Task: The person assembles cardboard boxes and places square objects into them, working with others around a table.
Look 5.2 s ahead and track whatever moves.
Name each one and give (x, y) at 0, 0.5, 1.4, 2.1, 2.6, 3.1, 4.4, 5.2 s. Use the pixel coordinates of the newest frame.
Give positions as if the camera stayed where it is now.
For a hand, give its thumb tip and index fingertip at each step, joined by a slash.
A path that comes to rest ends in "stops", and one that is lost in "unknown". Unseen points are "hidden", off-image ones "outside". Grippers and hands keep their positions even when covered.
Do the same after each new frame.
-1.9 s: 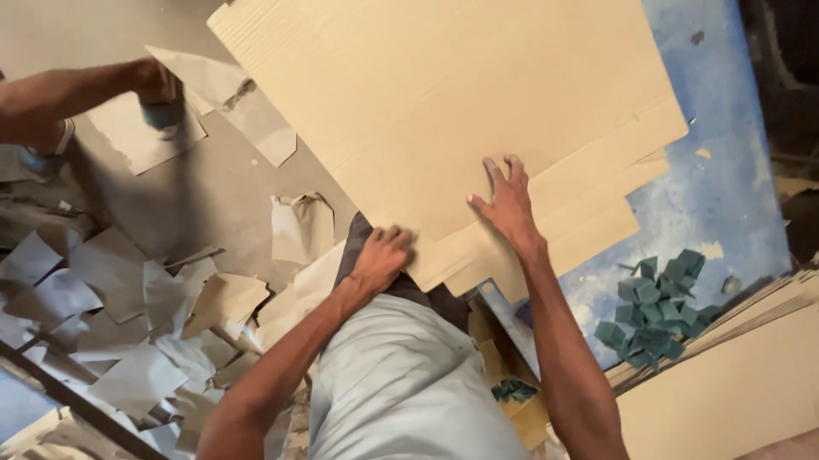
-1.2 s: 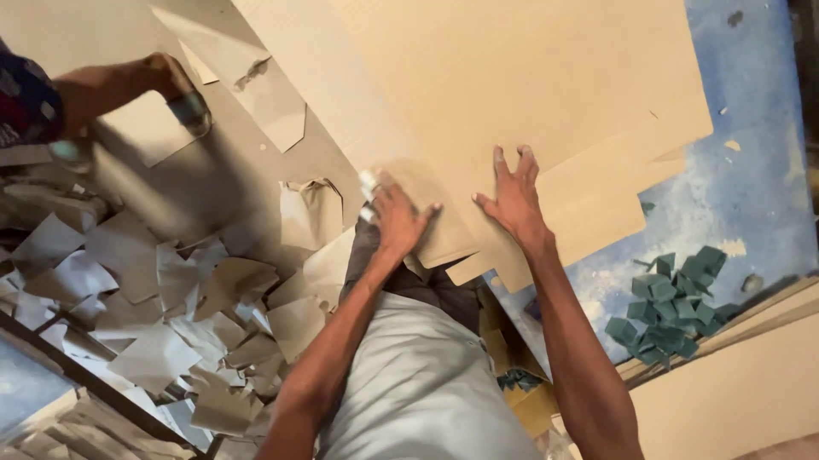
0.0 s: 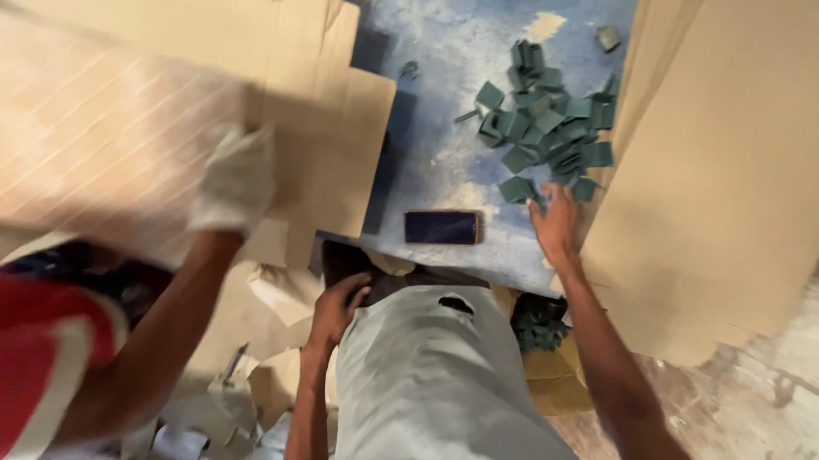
green plastic corner protector: (517, 190) (531, 184) (423, 259) (369, 258) (63, 180) outside (30, 92) (18, 53)
green plastic corner protector: hidden hidden (474, 174) (361, 181) (375, 160) (376, 138) (371, 144) (377, 152)
left hand: (367, 289)/(365, 275) (468, 239)/(448, 197) (416, 271)/(417, 253) (366, 253)/(361, 239) (42, 178)/(65, 182) outside/(2, 121) (5, 89)/(41, 109) outside/(24, 67)
right hand: (531, 201)/(543, 186) (539, 172)/(537, 187) (473, 173)/(471, 169) (359, 174)/(360, 183) (361, 161)/(364, 167) (370, 135)/(376, 139) (369, 135)/(370, 137) (378, 141)/(374, 138)

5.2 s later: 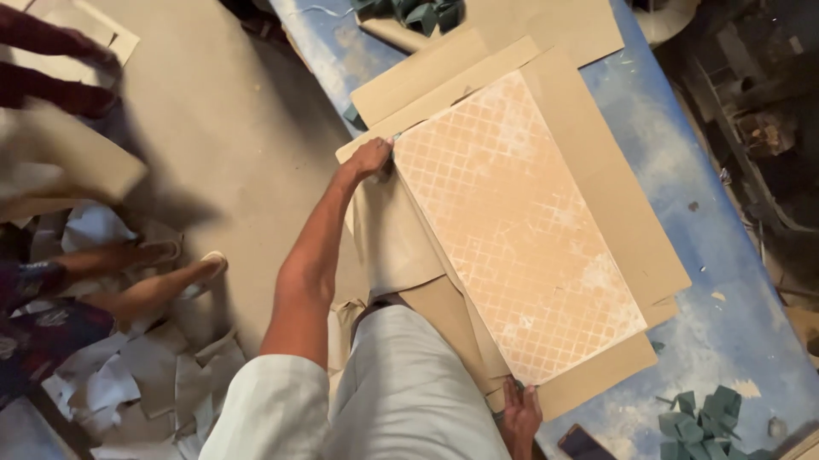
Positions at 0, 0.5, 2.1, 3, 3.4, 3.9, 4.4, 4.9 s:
green plastic corner protector: (392, 143) (381, 155) (371, 144) stops
green plastic corner protector: (522, 386) (530, 382) hidden hidden hidden hidden (523, 368) (529, 368)
left hand: (390, 137)/(384, 148) (378, 147)/(373, 158) (377, 142)/(365, 144) (366, 138)/(360, 136) (367, 139)/(362, 139) stops

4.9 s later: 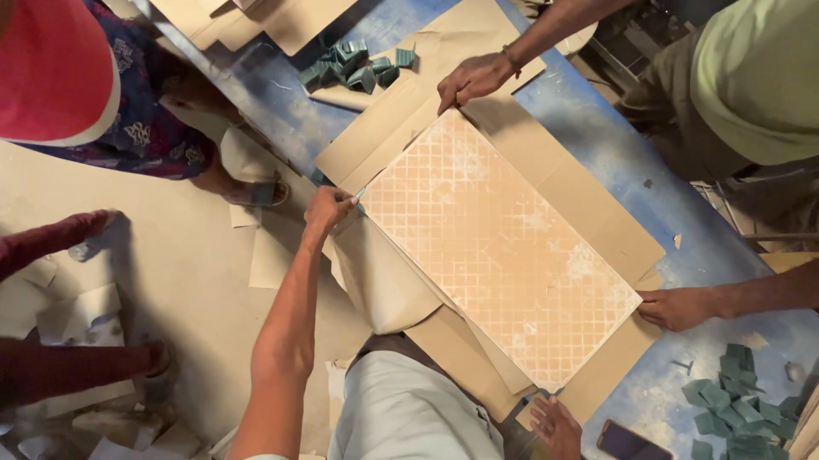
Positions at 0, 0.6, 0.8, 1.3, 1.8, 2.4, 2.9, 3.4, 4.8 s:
die-cut cardboard box blank with yellow outside: (493, 249) (493, 249) (493, 249) (497, 248) (493, 250) (497, 243) (452, 245) (495, 260) (506, 136)
stack of grid-backed ceramic tiles: (499, 250) (499, 250) (499, 250) (499, 250) (499, 250) (499, 250) (451, 246) (488, 265) (683, 238)
left hand: (356, 200)/(351, 202) (359, 198)/(352, 199) (360, 200)/(354, 198) (354, 202)/(356, 176) (372, 212)/(375, 194) (374, 206)/(359, 214) (334, 205)/(314, 206) (413, 311)/(422, 280) outside
right hand: (552, 398)/(547, 397) (552, 402)/(545, 400) (552, 404)/(546, 401) (545, 402)/(552, 397) (535, 386)/(540, 383) (550, 399)/(534, 395) (522, 390)/(513, 396) (525, 417)/(515, 403) outside

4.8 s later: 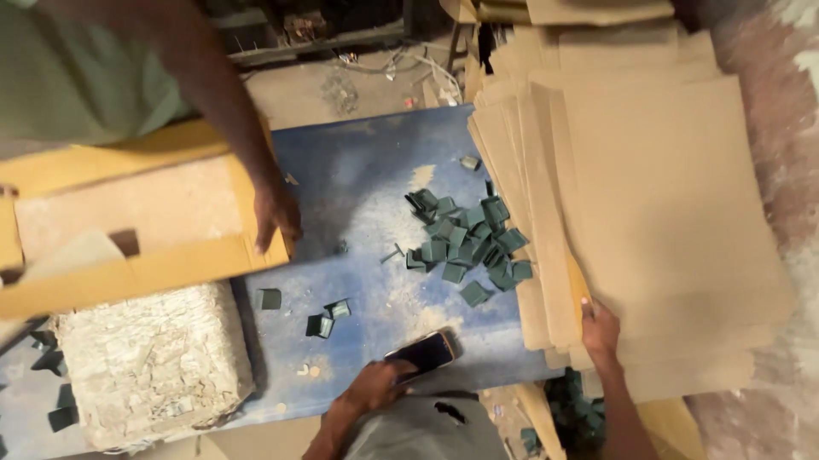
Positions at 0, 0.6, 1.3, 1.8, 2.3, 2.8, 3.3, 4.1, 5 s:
flat die-cut cardboard box blank: (665, 230) (445, 190) (68, 413) (120, 407) (126, 409) (133, 393) (175, 335) stops
left hand: (413, 383)/(413, 359) (378, 206)/(369, 182) (176, 433)/(188, 422) (190, 434)/(185, 446) (253, 433)/(213, 435) (324, 405)/(283, 414) (328, 438)/(300, 443) (394, 431)/(383, 420) (391, 434)/(380, 426)
right hand: (582, 299)/(585, 297) (470, 323)/(473, 305) (256, 415)/(246, 405) (247, 379)/(230, 353) (256, 387)/(239, 364) (261, 394)/(240, 370) (388, 344)/(386, 321) (446, 199)/(445, 183) (450, 241)/(450, 229)

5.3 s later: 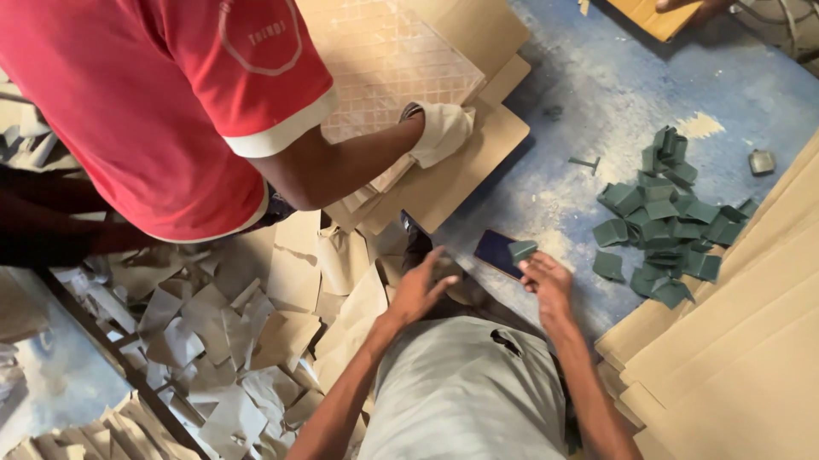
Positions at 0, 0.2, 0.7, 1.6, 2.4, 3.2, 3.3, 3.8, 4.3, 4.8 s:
green plastic corner protector: (522, 250) (493, 249) (479, 254) (400, 245) (222, 204) (108, 32) (110, 29) (122, 45) hidden hidden
green plastic corner protector: hidden hidden (493, 254) (422, 226) (274, 215) (330, 200) (329, 203) (318, 187) (341, 180) (327, 236)
left hand: (453, 282)/(443, 247) (488, 269)/(484, 234) (479, 260)/(482, 246) (399, 236)/(404, 233) (212, 208)/(225, 210) (99, 30)/(102, 23) (102, 28)/(108, 22) (116, 39)/(124, 36) (282, 164)/(282, 154) (223, 198)/(233, 199)
right hand: (523, 264)/(528, 253) (492, 262)/(495, 254) (481, 269)/(482, 258) (418, 237)/(429, 223) (271, 218)/(272, 197) (334, 192)/(343, 190) (334, 194)/(342, 192) (324, 176)/(329, 176) (341, 179)/(336, 174) (324, 241)/(330, 230)

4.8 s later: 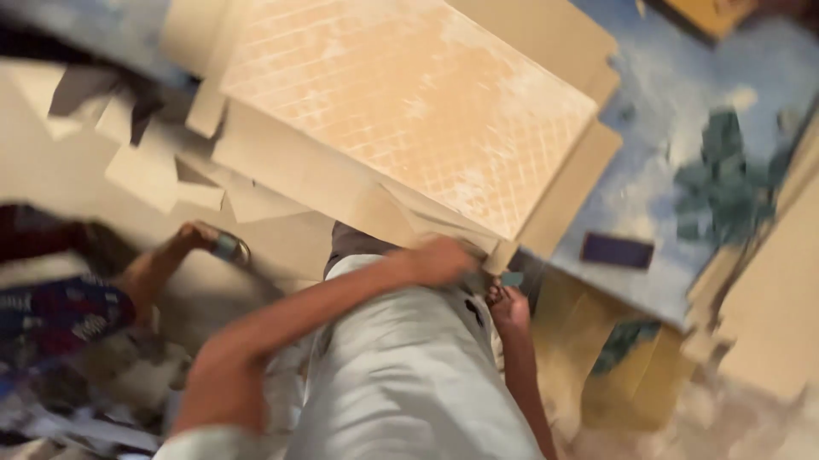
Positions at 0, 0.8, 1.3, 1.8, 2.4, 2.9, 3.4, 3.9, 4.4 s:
green plastic corner protector: hidden (393, 243) (201, 85) (240, 88) (248, 88) (248, 82) (249, 82) (248, 81) (232, 90)
green plastic corner protector: (511, 279) (520, 247) (527, 239) (521, 245) (520, 244) (517, 240) (515, 236) (518, 231) (507, 221)
left hand: (461, 280)/(462, 277) (384, 245)/(388, 233) (214, 91)/(206, 92) (242, 80)/(241, 104) (253, 90)/(245, 112) (244, 77)/(240, 78) (245, 57)/(249, 91) (248, 59)/(257, 109) (229, 76)/(206, 88)
right hand: (512, 285)/(509, 271) (531, 239)/(525, 240) (524, 234)/(521, 233) (524, 239)/(518, 240) (522, 241)/(517, 239) (518, 239)/(514, 237) (516, 233)/(514, 231) (517, 229)/(520, 226) (511, 218)/(512, 215)

